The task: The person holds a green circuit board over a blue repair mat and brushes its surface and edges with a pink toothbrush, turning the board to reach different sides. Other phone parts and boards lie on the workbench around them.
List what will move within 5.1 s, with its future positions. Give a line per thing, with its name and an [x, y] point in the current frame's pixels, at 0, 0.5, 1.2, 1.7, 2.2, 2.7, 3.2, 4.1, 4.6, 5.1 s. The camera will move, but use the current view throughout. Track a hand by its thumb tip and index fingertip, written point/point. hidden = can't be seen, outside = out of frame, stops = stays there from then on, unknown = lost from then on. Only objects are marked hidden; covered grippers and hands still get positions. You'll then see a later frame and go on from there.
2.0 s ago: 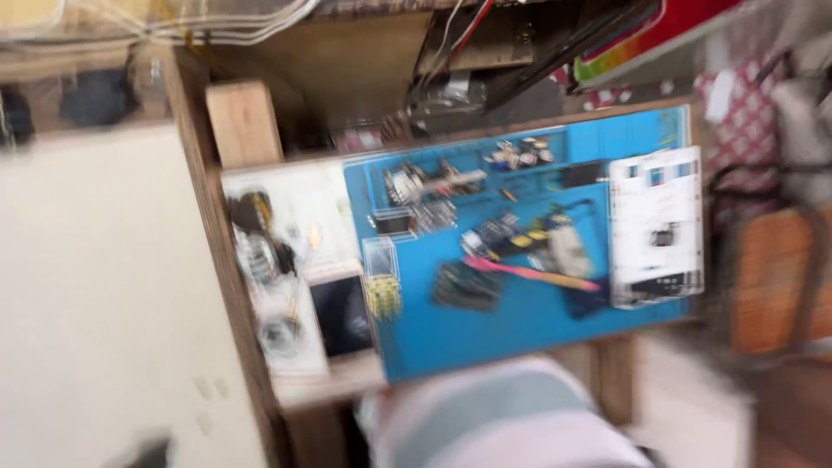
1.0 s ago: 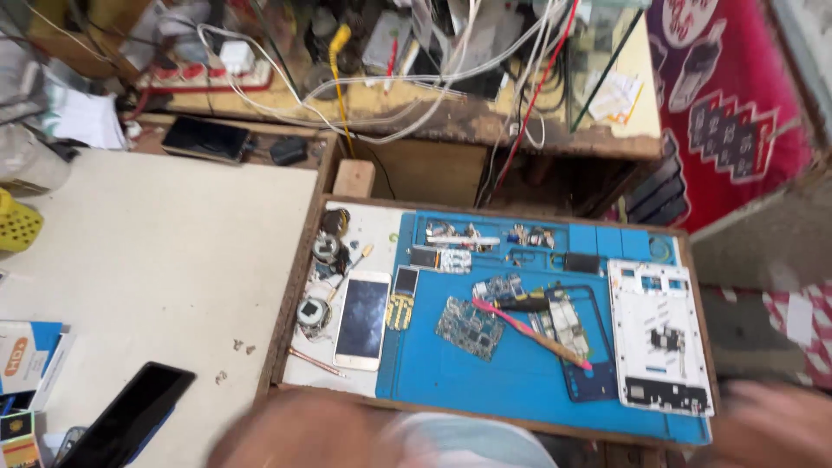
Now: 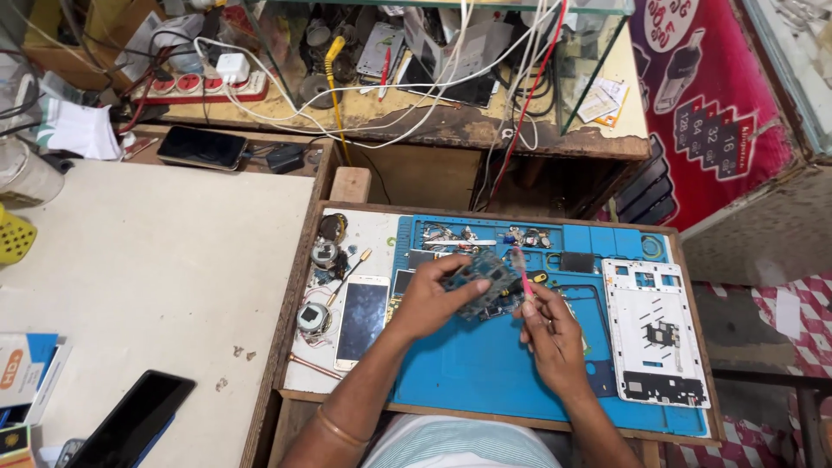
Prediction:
green circuit board: [484, 283] [507, 309] [438, 263] [467, 280] [474, 286] [465, 278] [485, 312] [497, 305] [495, 299] [498, 296]
pink toothbrush: [526, 286] [563, 298] [521, 302] [504, 295] [505, 294] [510, 290] [526, 312] [524, 306] [535, 305] [549, 304]
left hand: [485, 289]/[487, 274] [501, 347]/[517, 278] [384, 261]/[462, 227] [446, 297]/[483, 240] [457, 314]/[489, 245] [426, 287]/[485, 242] [459, 282]/[509, 288] [485, 323]/[504, 268] [480, 313]/[497, 261] [486, 286]/[482, 258]
right hand: [528, 310]/[524, 288] [537, 307]/[539, 293] [525, 318]/[521, 292] [509, 320]/[510, 292] [510, 321]/[509, 292] [514, 317]/[518, 289] [483, 347]/[514, 289] [488, 345]/[515, 291] [494, 345]/[522, 293] [518, 321]/[523, 305]

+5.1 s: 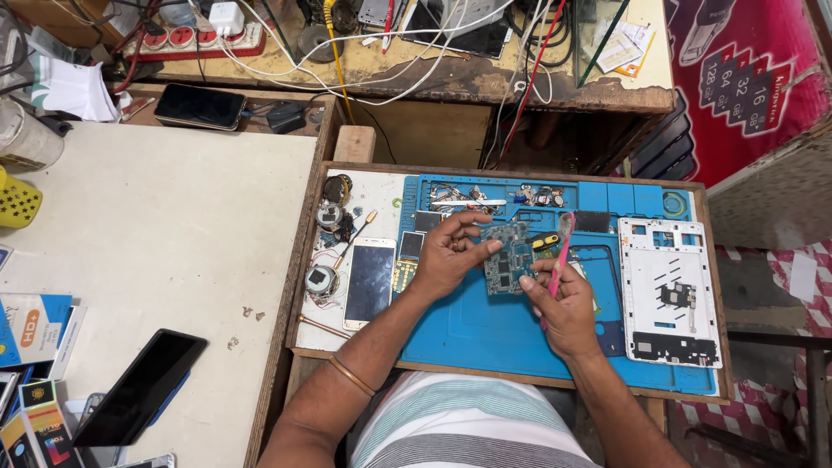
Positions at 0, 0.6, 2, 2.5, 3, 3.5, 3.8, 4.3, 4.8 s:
left hand: [495, 247]/[491, 219] [512, 309]/[497, 212] [505, 311]/[498, 217] [505, 311]/[499, 221] [510, 305]/[492, 210] [507, 305]/[490, 213] stops

